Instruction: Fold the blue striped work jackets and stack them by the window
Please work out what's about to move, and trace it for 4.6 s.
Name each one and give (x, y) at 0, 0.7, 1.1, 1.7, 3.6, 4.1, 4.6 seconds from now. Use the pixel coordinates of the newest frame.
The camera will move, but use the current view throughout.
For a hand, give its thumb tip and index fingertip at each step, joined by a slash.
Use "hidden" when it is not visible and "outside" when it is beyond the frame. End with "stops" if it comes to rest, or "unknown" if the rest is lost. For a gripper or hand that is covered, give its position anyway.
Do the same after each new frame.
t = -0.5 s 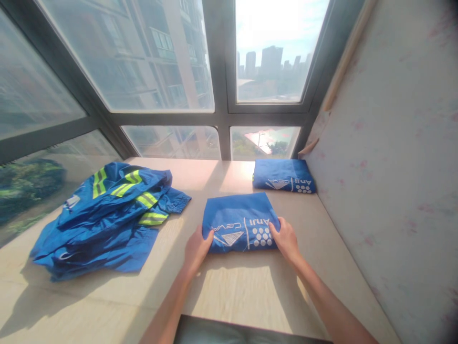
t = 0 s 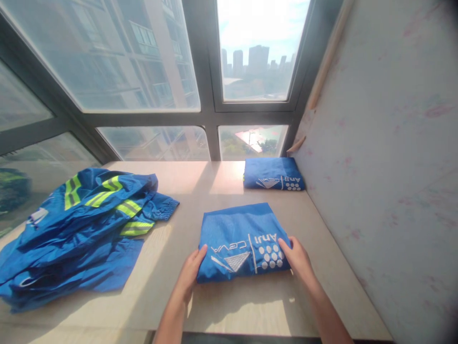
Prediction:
blue striped work jacket: (243, 243) (255, 215) (270, 159) (275, 168) stops
blue striped work jacket: (86, 239) (86, 239) (86, 239) (86, 239) hidden hidden (222, 244)
left hand: (209, 245)/(212, 254) (225, 213)/(222, 203) unknown
right hand: (280, 238)/(281, 243) (300, 209)/(305, 199) (307, 157)/(312, 152) (284, 214)/(283, 205) stops

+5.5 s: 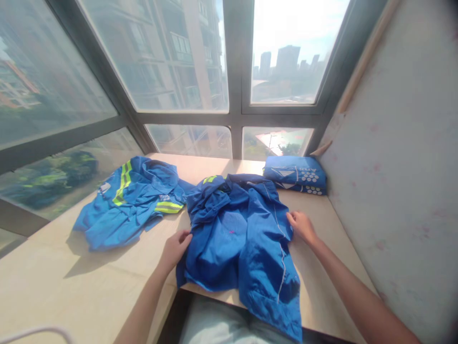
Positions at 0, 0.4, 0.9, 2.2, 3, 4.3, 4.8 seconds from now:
blue striped work jacket: (242, 239) (242, 245) (233, 239) (233, 229) (235, 227) (237, 219) (233, 219)
left hand: (192, 235)/(192, 238) (200, 236)/(199, 234) (227, 259)/(234, 252) (218, 222)/(223, 219) (224, 210)/(222, 201) (215, 275)/(218, 262) (189, 255)/(193, 254)
right hand: (288, 214)/(289, 221) (288, 208)/(287, 204) (240, 201)/(239, 195) (263, 198)/(262, 199) (221, 186)/(219, 184) (309, 216)/(315, 218) (283, 269)/(281, 271)

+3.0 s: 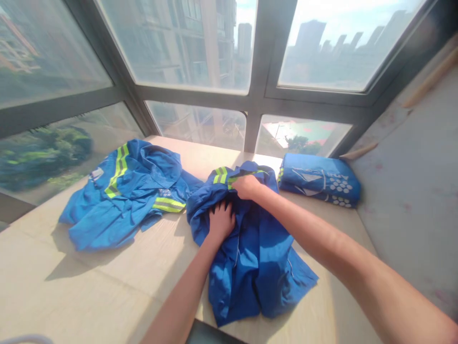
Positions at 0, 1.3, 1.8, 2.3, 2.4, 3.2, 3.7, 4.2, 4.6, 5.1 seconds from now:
blue striped work jacket: (249, 241) (253, 233) (249, 232) (246, 263) (246, 265) (252, 253) (255, 249) (254, 251) (248, 249) (249, 240)
left hand: (233, 214)/(232, 202) (221, 297)/(225, 279) (192, 276)/(196, 272) (67, 227)/(76, 221) (36, 226)/(48, 221) (251, 319)/(258, 323) (238, 306)/(237, 291) (250, 283)/(252, 268) (255, 278)/(255, 261) (253, 277)/(255, 257)
right hand: (233, 187)/(232, 185) (355, 249)/(358, 248) (306, 303)/(303, 304) (383, 224)/(381, 220) (390, 222)/(391, 216) (360, 266)/(356, 253) (253, 303)/(243, 284) (280, 311)/(272, 315) (367, 265)/(360, 255) (352, 259)/(352, 260)

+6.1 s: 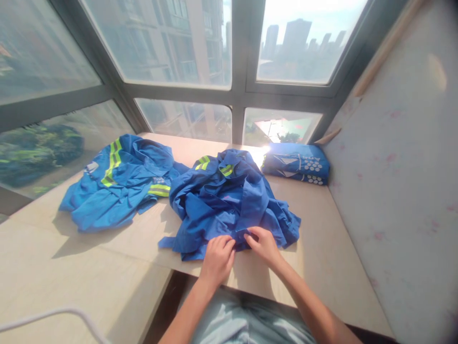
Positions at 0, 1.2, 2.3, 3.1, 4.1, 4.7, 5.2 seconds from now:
left hand: (232, 249)/(237, 242) (242, 248)/(240, 243) (242, 235)/(244, 236) (242, 252)/(244, 255) (241, 253)/(244, 253) (239, 250)/(241, 249) (240, 246)/(239, 251)
right hand: (246, 233)/(245, 239) (251, 235)/(250, 236) (253, 235)/(254, 238) (251, 242)/(247, 241) (248, 251)/(243, 248) (246, 258)/(239, 245) (243, 261)/(234, 251)

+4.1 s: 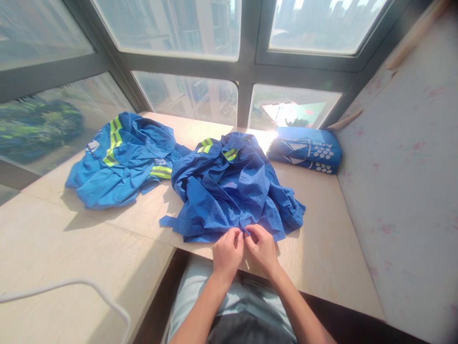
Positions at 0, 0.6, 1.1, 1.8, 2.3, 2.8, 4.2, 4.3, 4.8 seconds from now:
right hand: (248, 234)/(242, 232) (245, 241)/(239, 229) (242, 244)/(233, 234) (245, 230)/(246, 236) (249, 228)/(247, 236) (249, 227)/(247, 234) (247, 229)/(244, 234) (246, 228)/(244, 235) (247, 228)/(249, 239)

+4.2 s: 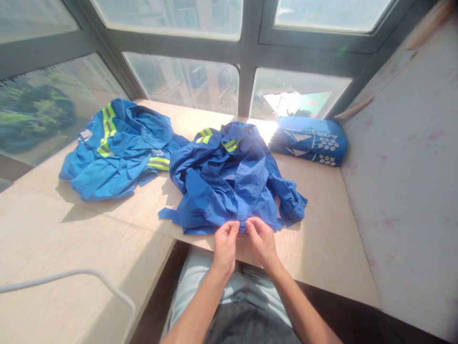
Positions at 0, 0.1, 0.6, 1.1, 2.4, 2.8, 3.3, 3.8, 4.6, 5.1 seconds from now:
left hand: (241, 222)/(242, 227) (240, 222)/(241, 228) (244, 225)/(246, 231) (236, 238)/(236, 244) (233, 210)/(236, 209) (236, 212)/(241, 211) (237, 212)/(242, 210) (237, 209)/(237, 208) stops
right hand: (247, 222)/(244, 227) (247, 221)/(244, 228) (247, 221)/(249, 232) (251, 222)/(253, 232) (245, 209)/(245, 208) (244, 210)/(242, 207) (243, 211)/(240, 207) (240, 214)/(233, 206) (241, 208)/(238, 210) (243, 205)/(241, 207)

